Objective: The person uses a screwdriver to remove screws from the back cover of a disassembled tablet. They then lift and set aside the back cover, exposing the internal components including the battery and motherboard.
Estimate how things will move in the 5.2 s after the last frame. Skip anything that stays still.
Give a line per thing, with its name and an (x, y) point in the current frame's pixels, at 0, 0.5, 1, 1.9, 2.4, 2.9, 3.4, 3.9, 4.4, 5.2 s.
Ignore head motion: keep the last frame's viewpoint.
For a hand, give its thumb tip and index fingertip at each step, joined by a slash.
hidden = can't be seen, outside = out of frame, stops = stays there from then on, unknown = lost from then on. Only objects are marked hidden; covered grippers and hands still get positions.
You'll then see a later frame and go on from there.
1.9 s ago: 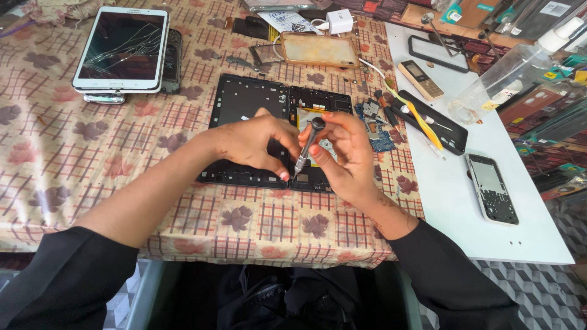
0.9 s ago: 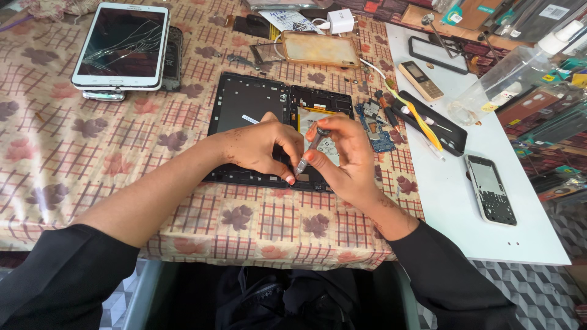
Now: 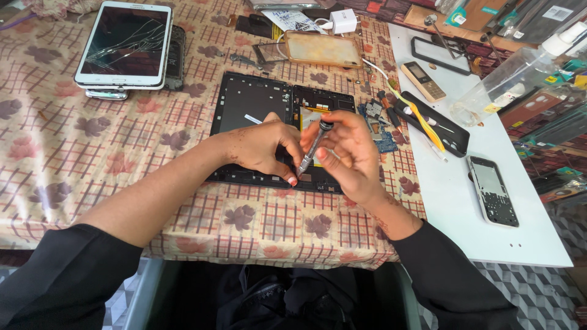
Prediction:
silver precision screwdriver: (313, 148) (316, 147) (325, 141) (326, 142) (327, 142) (346, 126) (329, 142) (333, 134) (308, 139) (324, 140)
black plastic cover strip: (318, 184) (318, 184) (318, 184) (318, 184) (339, 194) (340, 212) (286, 156) hidden hidden hidden
left hand: (290, 189)/(296, 175) (288, 189)/(294, 176) (292, 183)/(293, 176) (265, 151)/(268, 144) (294, 202)/(304, 168) (296, 198)/(309, 187) (299, 129)/(305, 134) (304, 183)/(321, 178) (296, 188)/(316, 189) (314, 188)/(324, 182)
right hand: (315, 154)/(325, 117) (321, 145)/(335, 111) (332, 139)/(349, 105) (330, 132)/(330, 103) (333, 133)/(329, 109) (356, 116)/(358, 91) (333, 134)/(329, 104) (333, 131)/(328, 97) (315, 144)/(298, 109) (322, 133)/(312, 107)

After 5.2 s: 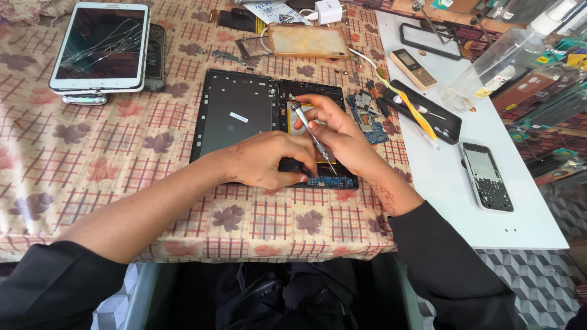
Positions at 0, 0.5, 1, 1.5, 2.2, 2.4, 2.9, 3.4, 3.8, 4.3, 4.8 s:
silver precision screwdriver: (312, 134) (311, 129) (313, 131) (309, 135) (308, 137) (305, 137) (298, 136) (283, 147) (306, 114) (328, 94) (321, 96)
small blue circuit board: (331, 182) (331, 182) (331, 182) (331, 182) (331, 182) (331, 182) (331, 182) (331, 182) (331, 182) (338, 181) (338, 169)
left hand: (302, 183)/(312, 176) (296, 194)/(291, 172) (296, 195)/(290, 171) (297, 195)/(292, 172) (296, 196)/(292, 171) (293, 194)/(289, 170) (298, 149)/(282, 129) (243, 67)/(241, 104) (291, 135)/(269, 130) (324, 192)/(314, 176) (326, 173)/(312, 168)
right hand: (309, 127)/(298, 101) (309, 122)/(314, 89) (309, 122)/(312, 93) (307, 126)/(312, 95) (305, 129)/(309, 97) (305, 135)/(306, 98) (295, 135)/(298, 99) (285, 159)/(271, 115) (308, 125)/(303, 94) (331, 103)/(330, 80) (326, 108)/(320, 85)

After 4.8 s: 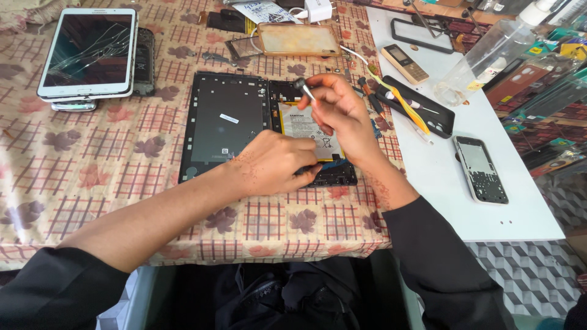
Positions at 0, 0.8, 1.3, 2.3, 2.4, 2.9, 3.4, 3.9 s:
silver precision screwdriver: (310, 94) (330, 91) (342, 90) (416, 118) (426, 121) (341, 122) (431, 143) (413, 146)
black plastic cover strip: hidden (282, 91) (255, 117) (291, 110) (294, 110) (316, 123) (410, 141) (398, 148)
small blue circuit board: (328, 167) (297, 101) (324, 99) (401, 138) (401, 139) hidden hidden hidden
opened tablet body with battery: (310, 132) (310, 132) (310, 132) (310, 132) (310, 132) (310, 132) (307, 131) (303, 122)
left hand: (317, 171)/(303, 167) (276, 86)/(264, 92) (251, 64)/(238, 72) (273, 104)/(269, 96) (273, 105)/(270, 96) (286, 146)/(288, 115) (292, 189)/(304, 150) (285, 177)/(293, 141)
right hand: (314, 106)/(308, 83) (307, 110)/(301, 86) (336, 108)/(330, 95) (402, 136)/(417, 132) (400, 124)/(410, 119) (329, 137)/(333, 136) (428, 151)/(430, 157) (416, 155)/(413, 144)

